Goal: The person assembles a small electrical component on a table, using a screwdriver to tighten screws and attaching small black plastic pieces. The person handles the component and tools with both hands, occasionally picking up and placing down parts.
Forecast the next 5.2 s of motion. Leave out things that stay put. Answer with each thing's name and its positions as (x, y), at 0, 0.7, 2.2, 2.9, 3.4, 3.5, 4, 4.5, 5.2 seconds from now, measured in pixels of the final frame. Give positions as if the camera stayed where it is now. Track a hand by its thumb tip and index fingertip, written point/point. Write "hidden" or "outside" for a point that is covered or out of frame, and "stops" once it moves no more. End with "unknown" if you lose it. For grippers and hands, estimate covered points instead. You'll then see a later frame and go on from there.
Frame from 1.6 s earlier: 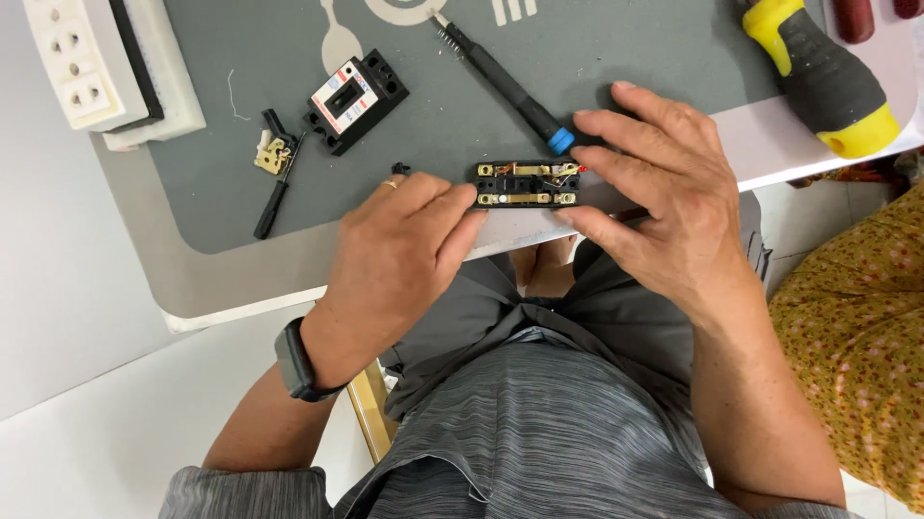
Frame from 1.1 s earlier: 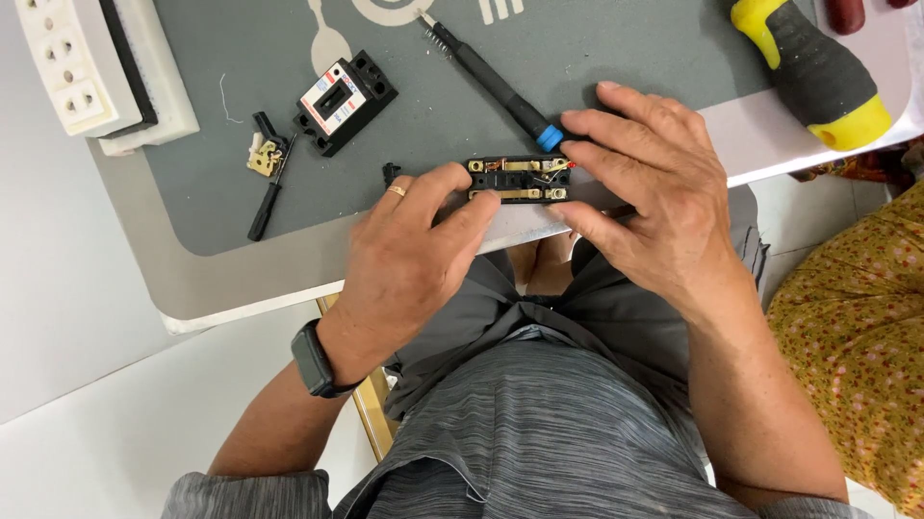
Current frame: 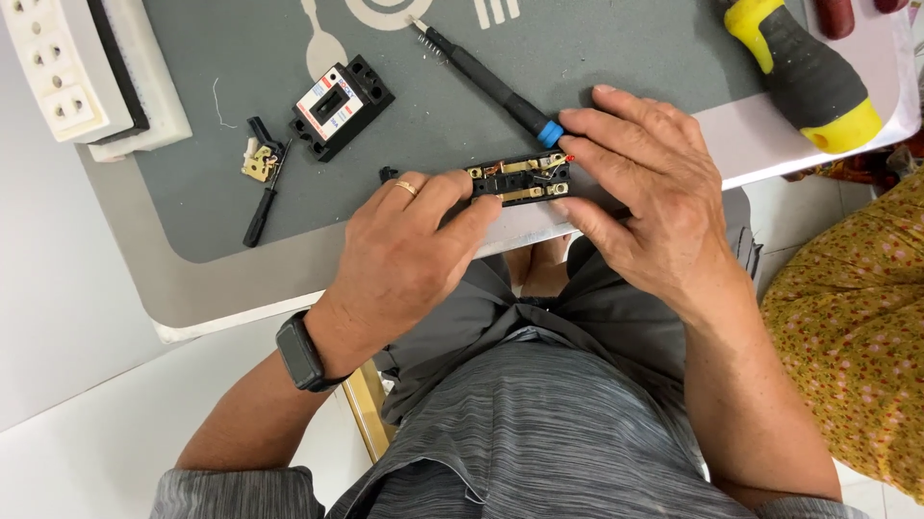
left hand: (470, 191)/(482, 208) (485, 196)/(487, 195) (359, 222)/(352, 213) (385, 178)/(394, 171) (380, 184)/(390, 169) (383, 181)/(373, 154) (376, 195)/(385, 186) (375, 188)/(383, 169) (368, 194)/(371, 170)

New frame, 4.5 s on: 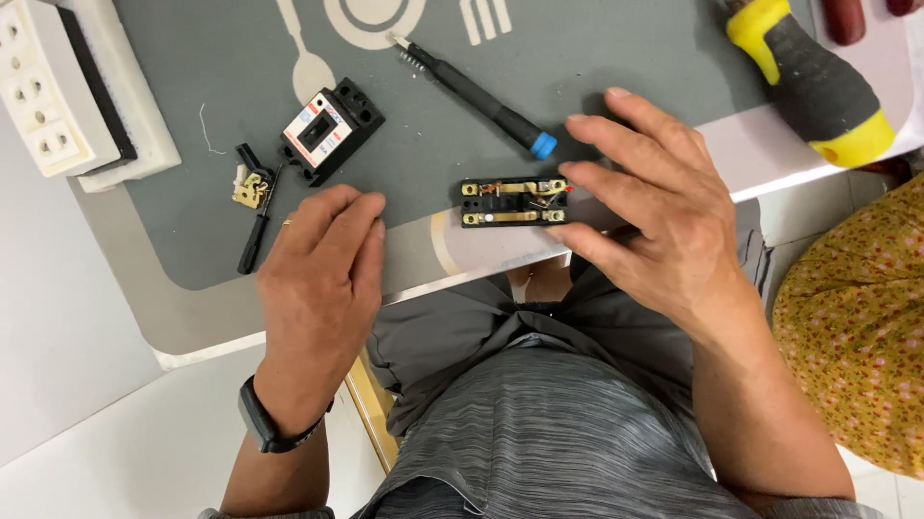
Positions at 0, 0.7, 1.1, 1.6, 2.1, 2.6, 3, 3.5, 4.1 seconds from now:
small metal spring: (410, 61) (410, 61) (410, 61) (410, 61) (410, 61) (410, 61) (425, 100) (448, 158) (480, 242)
left hand: (369, 219)/(377, 200) (364, 224)/(365, 200) (347, 228)/(364, 210) (393, 240)/(366, 205) (396, 230)/(389, 200) (253, 208)/(214, 162) (400, 96)/(389, 80) (366, 63)/(380, 95) (473, 251)/(477, 256)
right hand: (543, 224)/(566, 170) (546, 226)/(570, 172) (586, 285)/(608, 228) unknown

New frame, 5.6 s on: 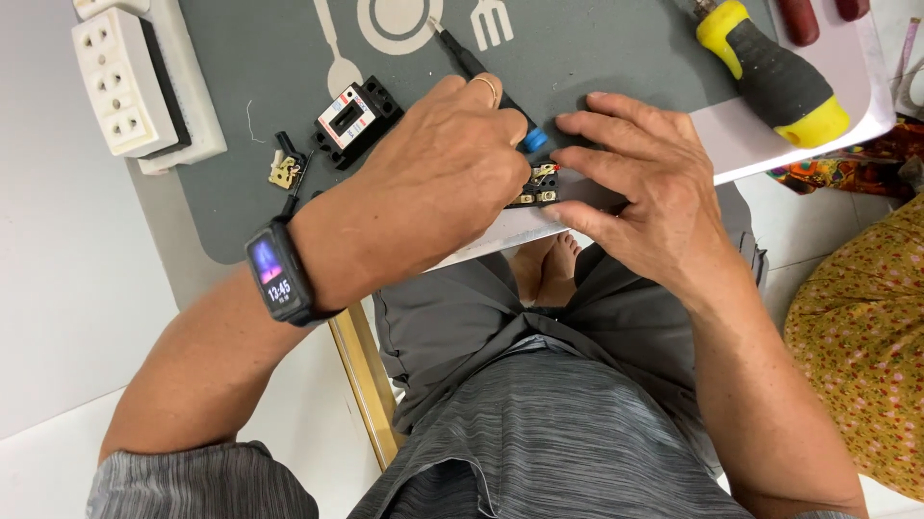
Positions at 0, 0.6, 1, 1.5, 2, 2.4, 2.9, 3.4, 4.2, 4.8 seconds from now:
left hand: (512, 174)/(474, 202) (528, 171)/(480, 199) (523, 168)/(507, 194) (502, 171)/(504, 170) (531, 201)/(507, 182) (520, 199)/(503, 186) (508, 191)/(501, 193) (502, 198)/(497, 206) (496, 209)/(512, 214) (513, 189)/(487, 216)

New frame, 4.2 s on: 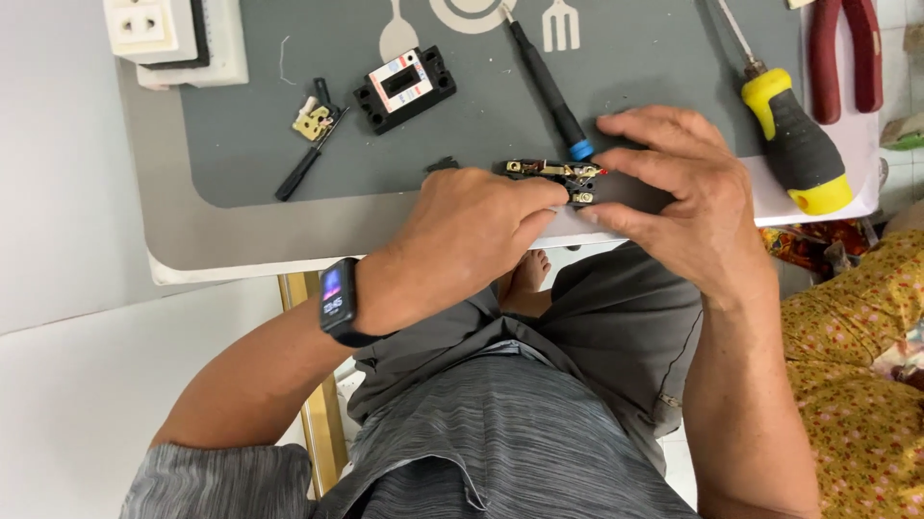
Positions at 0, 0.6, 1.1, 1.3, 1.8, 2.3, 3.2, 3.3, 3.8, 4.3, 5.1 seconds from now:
black breaker base with brass contacts: (550, 180) (555, 181) (561, 179) (564, 179) (589, 186) (580, 184) (567, 179) stops
small black plastic piece: (442, 164) (442, 164) (442, 164) (442, 164) (442, 164) (442, 164) (442, 164) (442, 164) (442, 164) (442, 164) (468, 190)
left hand: (534, 209)/(545, 217) (553, 192)/(521, 214) (527, 183)/(534, 189) (536, 180)/(533, 197) (542, 179)/(525, 196) (556, 158)/(518, 186) (550, 203)/(554, 181) (548, 203)/(554, 181) (546, 203)/(559, 169) (417, 185)/(429, 183) (459, 205)/(468, 194)

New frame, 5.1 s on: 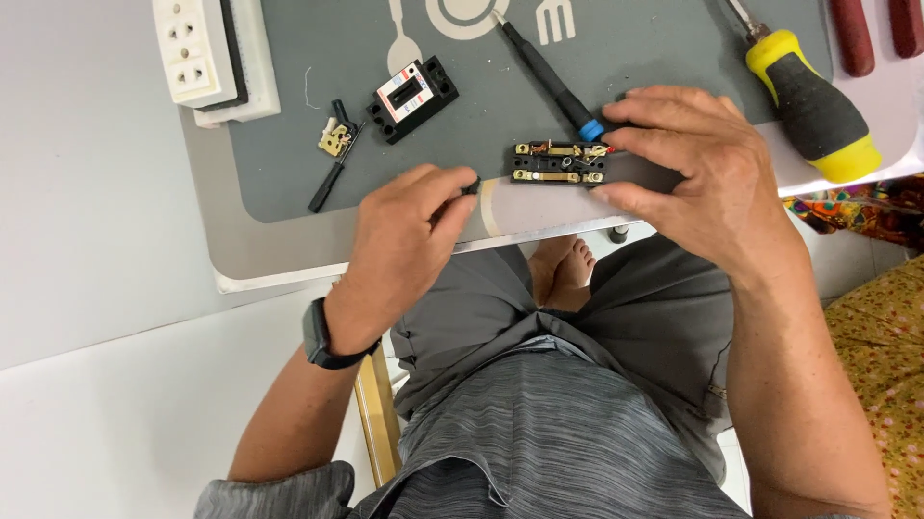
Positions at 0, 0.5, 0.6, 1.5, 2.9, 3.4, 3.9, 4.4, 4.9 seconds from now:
small black plastic piece: (472, 186) (506, 193) (523, 205) (570, 235) (561, 151) (572, 151) (731, 98) (684, 73) (686, 78)
brass toggle mechanism with black lever: (336, 134) (336, 134) (336, 134) (336, 134) (336, 134) (336, 134) (338, 127) (374, 135) (523, 170)
left hand: (465, 201)/(473, 190) (482, 202)/(475, 141) (498, 212)/(493, 150) (557, 250)/(559, 189) (528, 191)/(524, 116) (439, 163)/(421, 118) (342, 146)/(337, 95) (396, 164)/(379, 114) (522, 188)/(524, 164)
right hand: (589, 190)/(607, 142) (651, 188)/(658, 177) (593, 225)/(599, 199) (560, 266)/(578, 220) (551, 169)/(571, 138) (575, 162)/(589, 124) (723, 112)/(748, 77) (679, 85)/(687, 60) (674, 88)/(698, 70)

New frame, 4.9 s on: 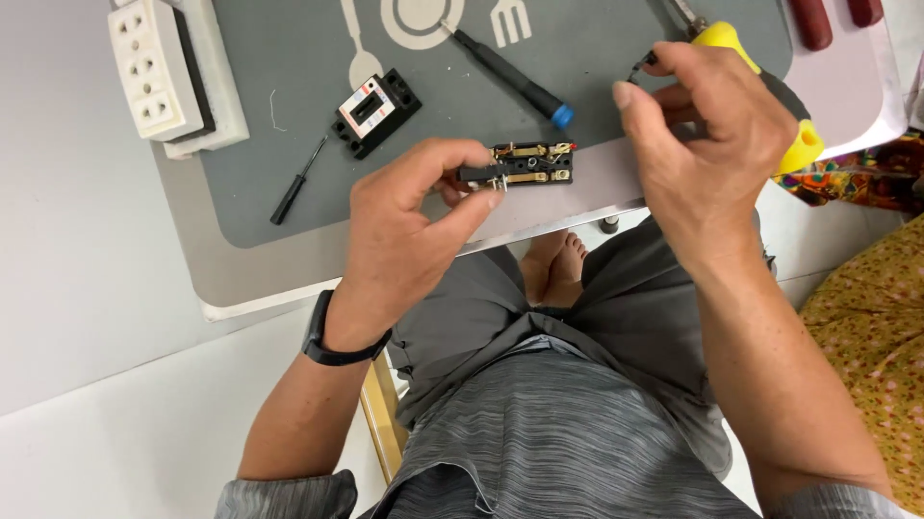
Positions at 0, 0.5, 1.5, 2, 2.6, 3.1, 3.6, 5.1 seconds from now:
small black plastic piece: (641, 68) (677, 83) (668, 66) (669, 66) (665, 70) hidden hidden (614, 124)
brass toggle mechanism with black lever: (487, 174) (509, 177) (518, 184) (516, 176) (508, 167) (518, 172) (513, 173) (510, 173)
left hand: (488, 192)/(486, 169) (502, 179)/(517, 165) (517, 184)/(531, 177) (504, 181)/(527, 164) (511, 178)/(521, 153) (509, 175)/(516, 174) (493, 173)/(505, 156) (456, 170)/(450, 190)
right hand: (632, 79)/(651, 58) (667, 106)/(684, 70) (657, 92)/(674, 52) (655, 91)/(669, 53) (660, 92)/(665, 80) (666, 103)/(653, 104) (659, 114)/(645, 142) (613, 152)/(609, 118)

